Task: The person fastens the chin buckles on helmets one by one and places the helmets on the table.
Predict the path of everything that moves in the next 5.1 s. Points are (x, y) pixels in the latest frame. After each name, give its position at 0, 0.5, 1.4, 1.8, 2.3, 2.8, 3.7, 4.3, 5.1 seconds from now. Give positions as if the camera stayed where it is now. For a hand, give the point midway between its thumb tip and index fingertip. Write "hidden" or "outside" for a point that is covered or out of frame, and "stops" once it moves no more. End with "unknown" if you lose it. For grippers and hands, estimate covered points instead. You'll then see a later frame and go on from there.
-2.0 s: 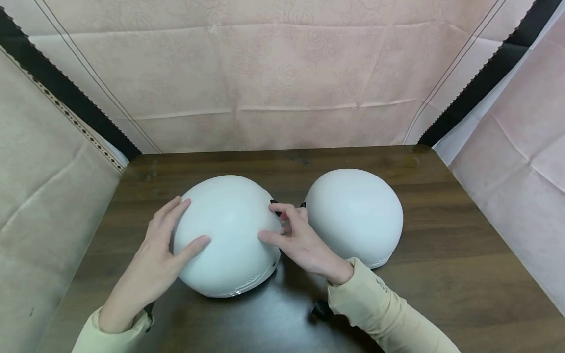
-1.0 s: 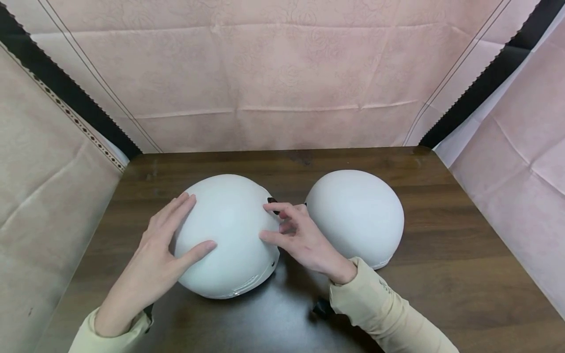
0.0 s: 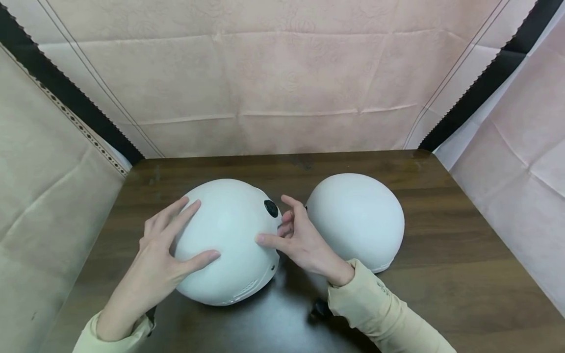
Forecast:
white helmet with black chin strap: (227, 241) (224, 241) (222, 241) (220, 244) (223, 241) (221, 240) (214, 242) (208, 244) (206, 240)
right hand: (269, 216) (269, 218) (256, 226) (252, 228) (267, 220) (256, 224) (254, 227) (242, 245) (233, 265)

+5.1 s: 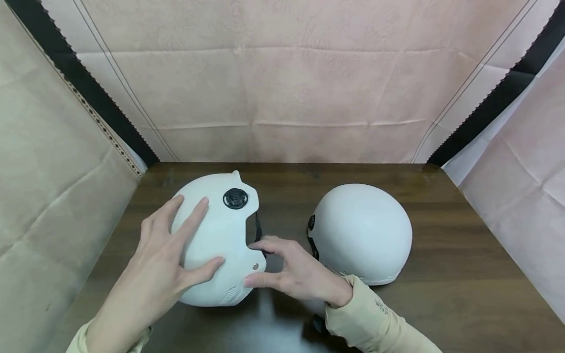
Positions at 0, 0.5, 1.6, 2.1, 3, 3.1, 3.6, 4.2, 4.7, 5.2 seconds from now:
white helmet with black chin strap: (218, 239) (222, 232) (211, 234) (212, 236) (206, 238) (206, 238) (207, 236) (208, 239) (210, 238) (212, 238)
left hand: (212, 232) (209, 230) (171, 215) (170, 218) (156, 220) (155, 220) (155, 226) (161, 232) (162, 231) (142, 199)
right hand: (243, 265) (238, 267) (266, 231) (263, 236) (259, 240) (260, 238) (261, 232) (268, 222) (272, 226) (281, 221)

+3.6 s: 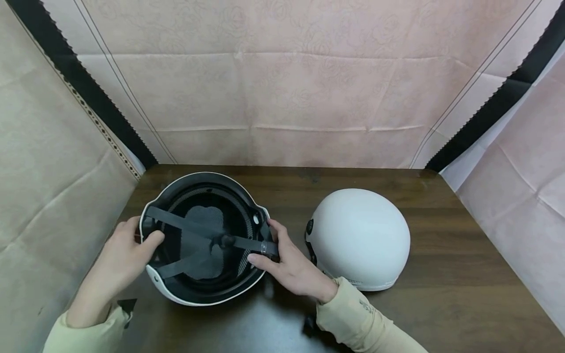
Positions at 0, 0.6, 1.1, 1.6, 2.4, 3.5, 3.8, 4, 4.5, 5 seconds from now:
white helmet with black chin strap: (205, 239) (206, 242) (208, 242) (211, 241) (223, 244) stops
left hand: (153, 228) (158, 234) (160, 233) (141, 201) (251, 195) (268, 174) (262, 171) (269, 167) (268, 181) (268, 191)
right hand: (260, 236) (267, 226) (270, 230) (280, 225) (292, 202) (296, 191) (300, 187) (300, 188) (293, 184) (288, 192)

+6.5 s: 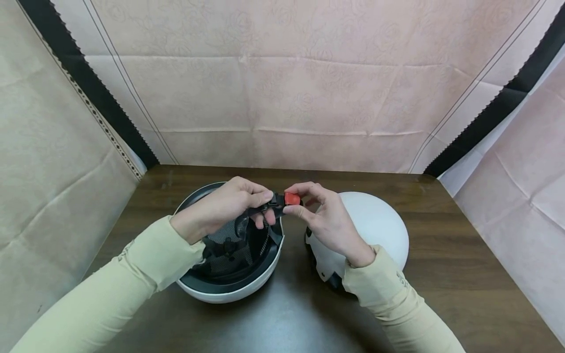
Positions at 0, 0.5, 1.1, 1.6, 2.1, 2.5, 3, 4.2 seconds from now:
left hand: (274, 201) (276, 204) (265, 195) (236, 207) (229, 219) (234, 221) (269, 213) (271, 225)
right hand: (284, 201) (281, 204) (283, 198) (283, 203) (284, 205) (285, 209) (287, 213) (276, 231)

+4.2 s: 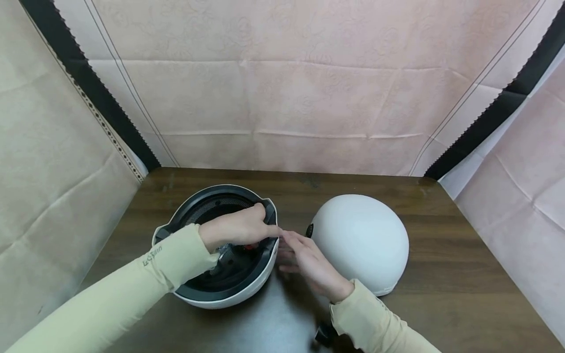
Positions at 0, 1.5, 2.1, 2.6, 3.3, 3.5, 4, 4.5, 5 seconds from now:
white helmet with black chin strap: (217, 246) (219, 241) (226, 241) (231, 241) (235, 240) (233, 237) (231, 237) (227, 237) (223, 235)
left hand: (270, 227) (246, 207) (245, 211) (237, 208) (232, 205) (227, 201) (222, 196) (207, 186) (198, 185)

